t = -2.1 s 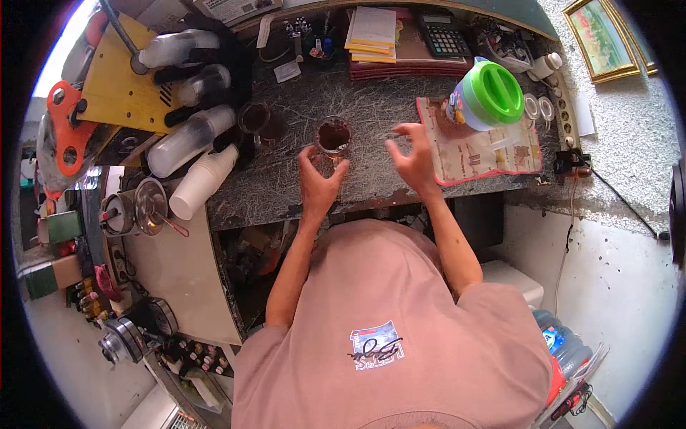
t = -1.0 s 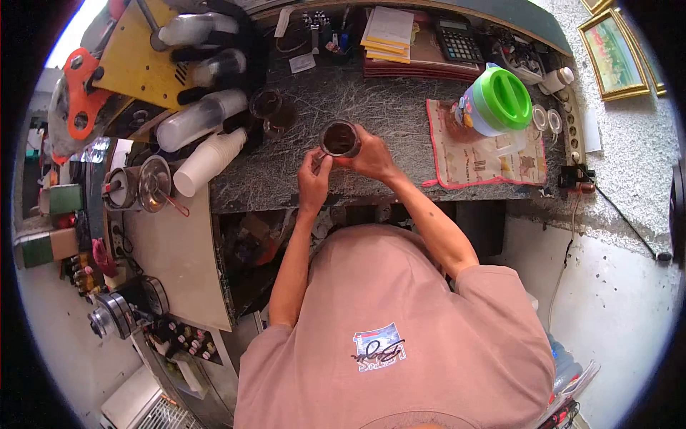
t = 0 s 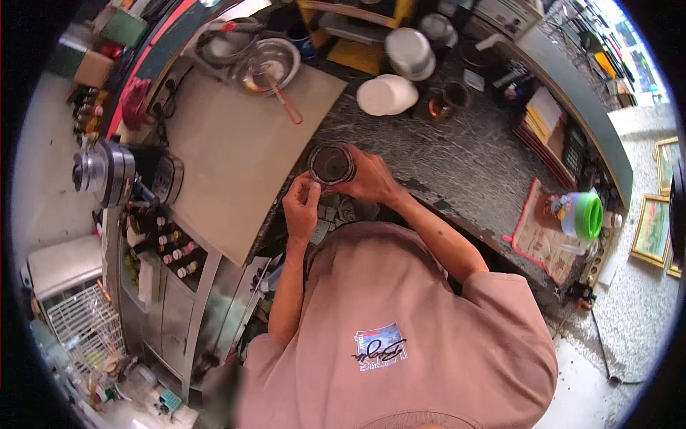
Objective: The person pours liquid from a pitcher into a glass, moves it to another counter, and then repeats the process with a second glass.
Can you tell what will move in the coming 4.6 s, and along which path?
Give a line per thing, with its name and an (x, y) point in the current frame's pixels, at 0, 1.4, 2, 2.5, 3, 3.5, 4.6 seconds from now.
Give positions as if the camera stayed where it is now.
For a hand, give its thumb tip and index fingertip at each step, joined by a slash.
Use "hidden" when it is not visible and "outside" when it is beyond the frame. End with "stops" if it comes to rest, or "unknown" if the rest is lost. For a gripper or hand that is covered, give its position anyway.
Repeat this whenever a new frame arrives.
glass mug: (332, 165) (185, 205) (192, 202) stops
glass mug: (449, 101) (449, 101) (449, 101) (449, 101) (451, 98) (450, 116) (243, 189)
left hand: (314, 182)/(317, 180) (182, 221)/(187, 218) (222, 213)/(225, 217) (431, 150)/(424, 140) (463, 116)/(444, 93) (455, 130)/(443, 107) (253, 202)/(232, 187)
right hand: (333, 187)/(339, 147) (196, 215)/(185, 192) (291, 193)/(285, 181) (459, 143)/(456, 137) (449, 111)/(455, 91) (450, 130)/(460, 106) (251, 199)/(244, 169)

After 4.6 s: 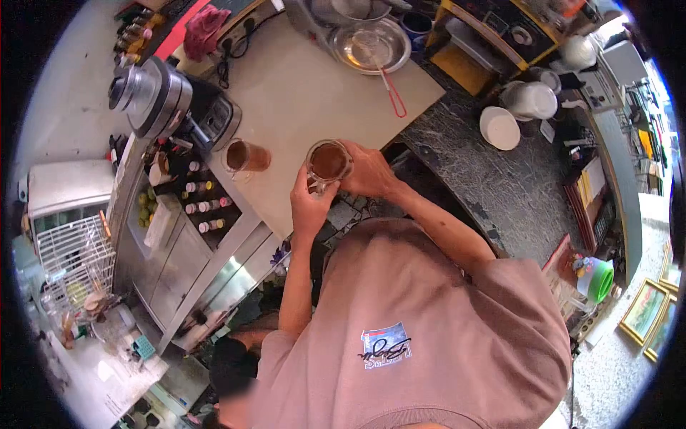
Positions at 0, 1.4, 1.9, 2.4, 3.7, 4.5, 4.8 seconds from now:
glass mug: (328, 164) (288, 192) stops
glass mug: hidden hidden hidden (582, 309) (561, 248) (557, 209) (554, 206)
left hand: (338, 182)/(315, 158) (301, 224)/(288, 228) (486, 211)/(483, 207) (514, 233)/(515, 228) (548, 265)/(563, 231) (548, 218)/(559, 187) (542, 217)/(538, 203)
right hand: (335, 178)/(336, 144) (319, 192)/(319, 171) (506, 220)/(505, 219) (579, 306)/(578, 308) (548, 256)/(543, 251) (595, 302)/(588, 300) (596, 299)/(588, 298)

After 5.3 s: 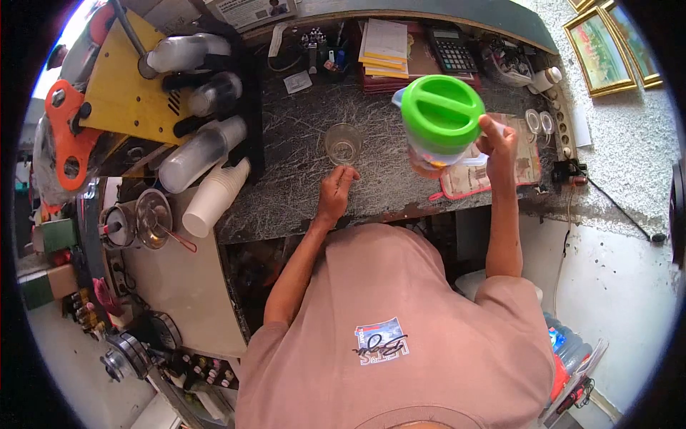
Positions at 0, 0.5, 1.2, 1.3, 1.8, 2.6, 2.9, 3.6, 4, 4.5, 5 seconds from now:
plastic pitcher with green lid: (439, 122) (412, 134) (407, 134) (405, 133) (406, 133) (414, 131) (420, 130) (424, 128) stops
right hand: (482, 116)/(485, 136) (431, 131)/(440, 139) (416, 133)/(430, 134) (414, 133)/(428, 133) (412, 132)/(428, 132) (420, 129)/(436, 129) (425, 129)/(441, 129) (433, 126)/(452, 129) stops

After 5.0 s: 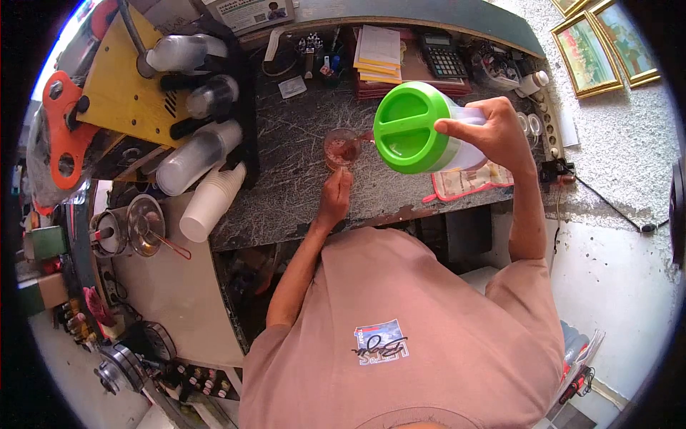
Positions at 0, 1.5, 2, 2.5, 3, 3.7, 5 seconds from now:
plastic pitcher with green lid: (424, 130) (427, 127) (427, 128) (426, 128) (425, 128) (422, 128) (474, 121)
right hand: (438, 127)/(452, 129) (440, 126)/(456, 127) (440, 125)/(456, 129) (438, 127)/(455, 127) (436, 127)/(453, 128) (434, 128)/(451, 128) (518, 132)/(509, 143)

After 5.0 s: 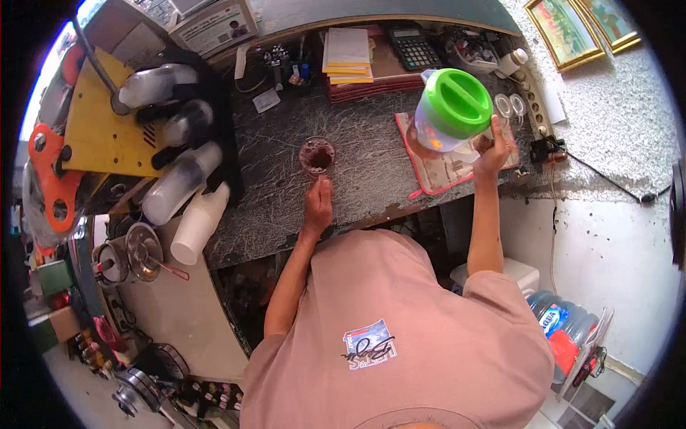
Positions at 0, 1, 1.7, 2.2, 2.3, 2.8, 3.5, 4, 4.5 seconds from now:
glass mug: (317, 158) (317, 159) (261, 168) (250, 171) stops
glass mug: (502, 106) (502, 106) (502, 106) (502, 106) (502, 106) (502, 106) (512, 138) (409, 202) (317, 170)
plastic pitcher with green lid: (450, 110) (465, 120) stops
left hand: (325, 181)/(329, 189) (324, 181)/(324, 178) (263, 189)/(266, 183) (252, 193)/(257, 189) (250, 195)/(249, 188) (294, 208)/(299, 208) (340, 202)/(340, 204) (376, 224)/(362, 187) (338, 180)/(305, 156)
right hand: (495, 116)/(487, 128) (341, 169)/(346, 141) (264, 182)/(266, 151) (259, 185)/(260, 154) (273, 182)/(273, 149) (517, 115)/(527, 117) (502, 136)/(525, 131) (439, 195)/(423, 190) (367, 158)/(370, 154)

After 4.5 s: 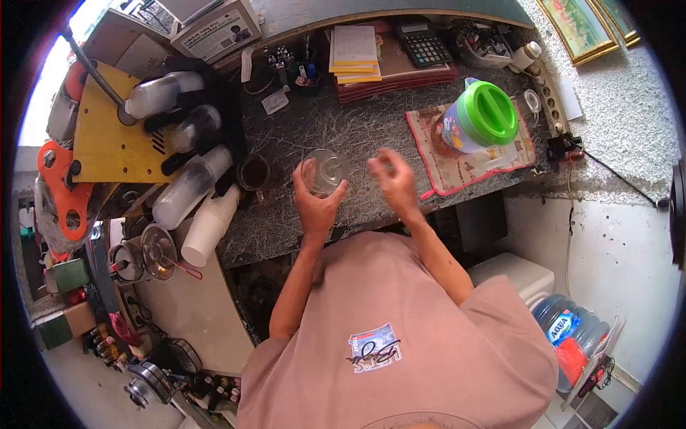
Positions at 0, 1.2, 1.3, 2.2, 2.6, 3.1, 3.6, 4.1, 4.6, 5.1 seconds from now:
plastic pitcher with green lid: (477, 118) (398, 119) (387, 126) (368, 138) (368, 138) (369, 136) stops
left hand: (344, 183)/(311, 159) (334, 191)/(322, 187) (332, 191)/(329, 191) (334, 192)/(335, 194) stops
right hand: (374, 160)/(378, 155) (418, 114)/(429, 123) (399, 125)/(416, 130) (358, 148)/(384, 136) (351, 151)/(388, 137) (352, 151)/(394, 134) (360, 149)/(388, 132) (357, 150)/(387, 128) stops

